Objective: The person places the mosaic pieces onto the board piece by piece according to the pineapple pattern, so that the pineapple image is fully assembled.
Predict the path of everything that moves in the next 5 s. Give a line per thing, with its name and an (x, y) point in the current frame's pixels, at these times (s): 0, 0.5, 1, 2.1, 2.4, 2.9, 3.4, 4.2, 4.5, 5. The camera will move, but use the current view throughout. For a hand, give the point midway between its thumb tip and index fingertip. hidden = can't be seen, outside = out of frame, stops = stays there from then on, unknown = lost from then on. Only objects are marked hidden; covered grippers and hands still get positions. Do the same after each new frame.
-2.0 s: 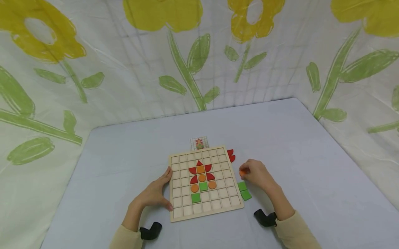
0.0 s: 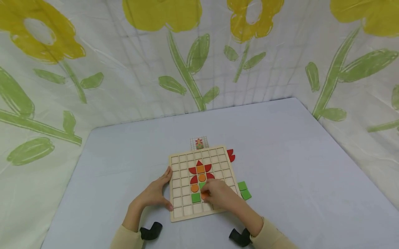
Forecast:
green square mosaic piece: (243, 186) (243, 186) (243, 186) (241, 177) (234, 179) (221, 187) (215, 194) stops
right hand: (199, 198) (219, 184) (234, 181) (239, 180) (232, 181) (218, 189) (212, 195) (212, 196) (216, 185) (232, 157)

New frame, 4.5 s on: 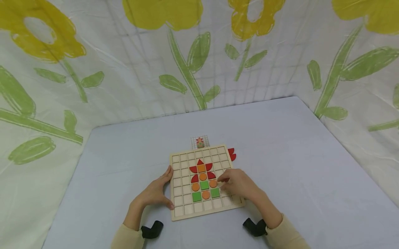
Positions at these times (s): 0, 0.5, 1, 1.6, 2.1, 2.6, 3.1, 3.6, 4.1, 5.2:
red quarter-circle mosaic piece: (234, 157) (234, 157) (237, 163) (237, 165) (233, 164) (217, 180) (202, 200) (198, 206) stops
right hand: (217, 184) (233, 156) (236, 165) (234, 167) (228, 166) (214, 182) (200, 202) (195, 210) (196, 209) (243, 195)

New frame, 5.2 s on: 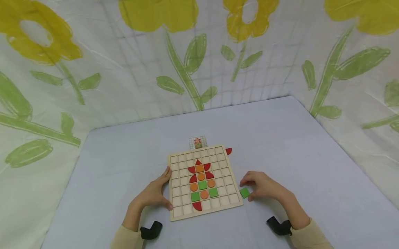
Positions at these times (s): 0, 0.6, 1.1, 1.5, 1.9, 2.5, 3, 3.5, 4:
green square mosaic piece: (244, 192) (242, 186) (237, 185) (220, 199) (208, 204) stops
right hand: (241, 194) (239, 189) (234, 188) (217, 201) (205, 206) (203, 208) (203, 206) (212, 185) (228, 152)

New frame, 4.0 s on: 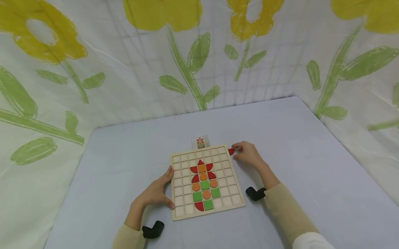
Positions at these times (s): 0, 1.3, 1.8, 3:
red quarter-circle mosaic piece: (231, 151) (235, 160) (222, 185) (215, 202)
right hand: (230, 152) (231, 162) (219, 188) (210, 204)

